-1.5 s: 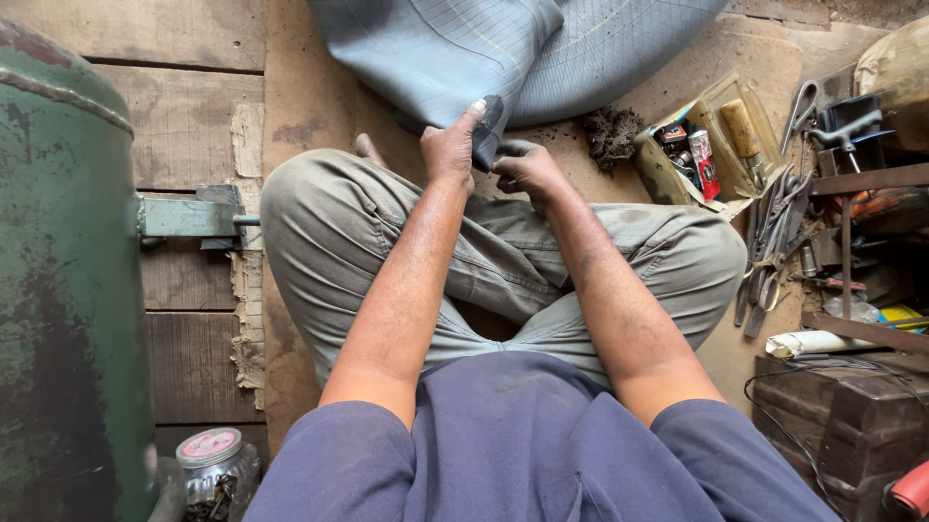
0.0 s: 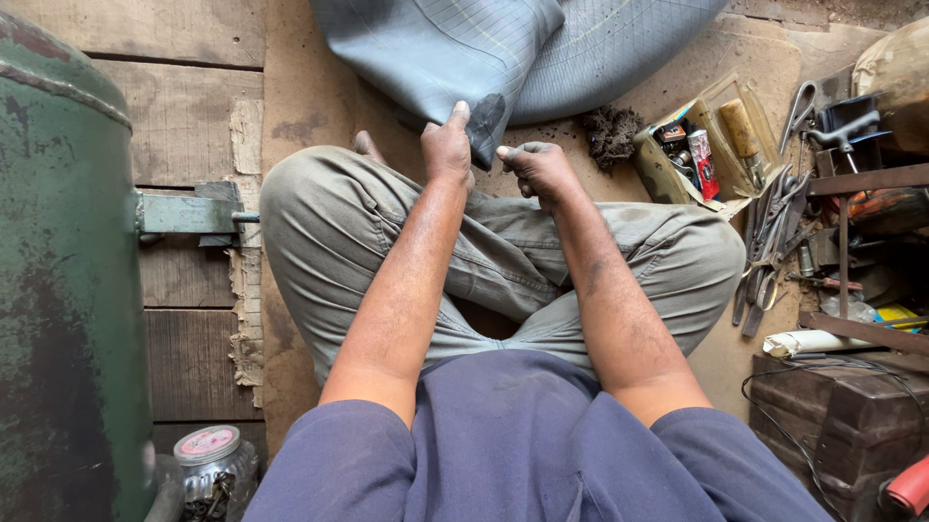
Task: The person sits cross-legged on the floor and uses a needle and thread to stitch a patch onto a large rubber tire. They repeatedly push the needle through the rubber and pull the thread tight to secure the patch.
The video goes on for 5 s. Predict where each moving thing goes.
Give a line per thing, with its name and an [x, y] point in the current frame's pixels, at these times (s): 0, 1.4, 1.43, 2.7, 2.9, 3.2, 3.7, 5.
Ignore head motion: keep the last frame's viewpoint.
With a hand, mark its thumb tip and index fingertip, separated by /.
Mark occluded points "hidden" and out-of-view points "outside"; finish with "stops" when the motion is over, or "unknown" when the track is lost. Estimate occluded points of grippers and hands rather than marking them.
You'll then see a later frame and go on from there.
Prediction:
left hand: [461, 104]/[465, 112] [463, 110]/[441, 124] [461, 109]/[429, 122] [457, 71]/[451, 67] [460, 71]/[453, 64] [465, 74]/[459, 67] [472, 77]/[462, 69] [546, 124]/[549, 123]
right hand: [500, 149]/[510, 163] [637, 103]/[636, 71] [633, 102]/[631, 69] [508, 157]/[509, 155] [502, 164]/[506, 161] [528, 168]/[534, 166] [516, 165]/[524, 161] [664, 99]/[661, 105]

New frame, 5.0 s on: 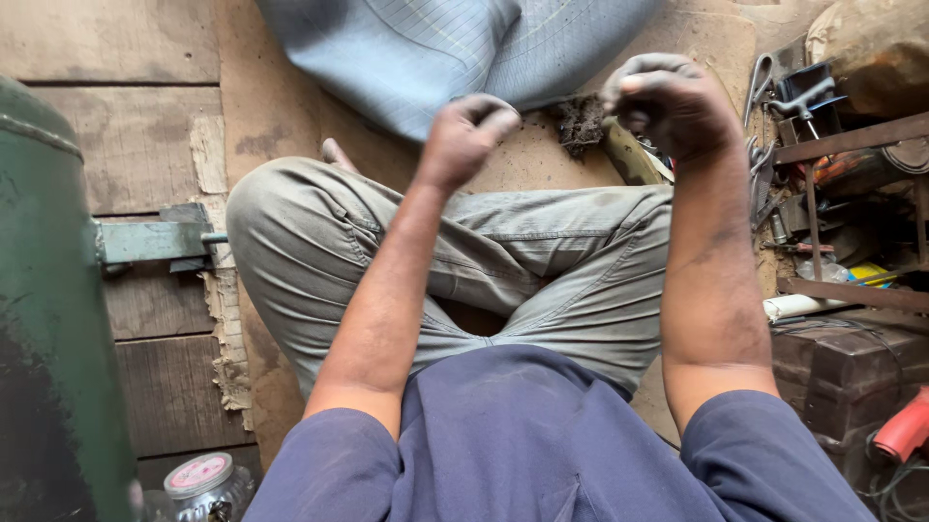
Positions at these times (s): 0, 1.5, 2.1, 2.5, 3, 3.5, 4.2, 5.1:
sewing needle with thread: [604, 104] [498, 97] [465, 100] [453, 99] hidden hidden [456, 133] [455, 126]
left hand: [514, 117]/[516, 115] [397, 89]/[359, 50] [431, 142]/[427, 127] [429, 132]/[426, 125] [431, 133]/[427, 125] [429, 134]/[427, 131] [435, 113]/[426, 128] [435, 114]/[424, 122]
right hand: [627, 80]/[624, 87] [505, 83]/[504, 75] [473, 96]/[467, 96] [468, 99]/[461, 97] [475, 99]/[454, 102] [471, 104]/[466, 110] [463, 132]/[459, 130] [461, 129]/[458, 127]

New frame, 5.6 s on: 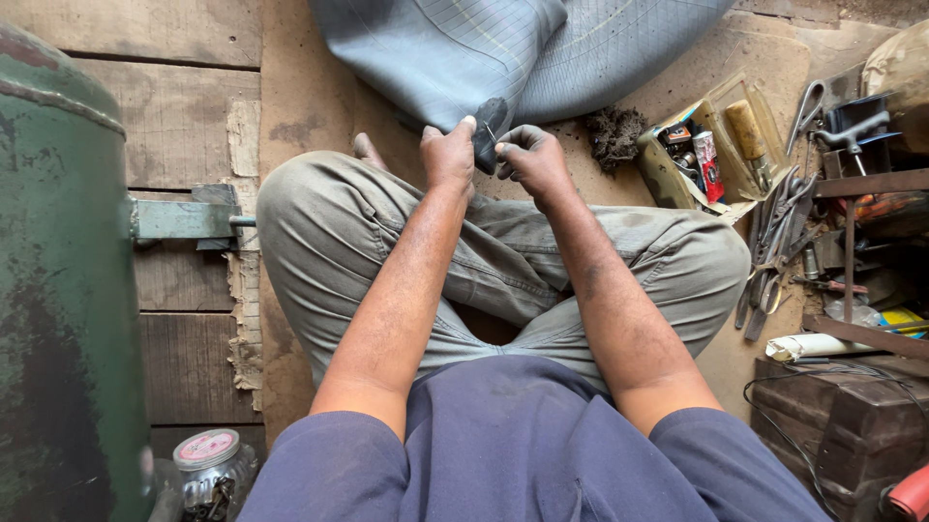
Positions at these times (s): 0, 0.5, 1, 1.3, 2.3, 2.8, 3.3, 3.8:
sewing needle with thread: [492, 135] [483, 121] [484, 91] [485, 71] hidden hidden hidden hidden
right hand: [497, 145]/[497, 145] [497, 126]/[494, 127] [486, 113]/[492, 112] [493, 57]/[493, 62] outside [505, 134]/[498, 111] [491, 116]/[494, 112] [487, 102]/[487, 102]

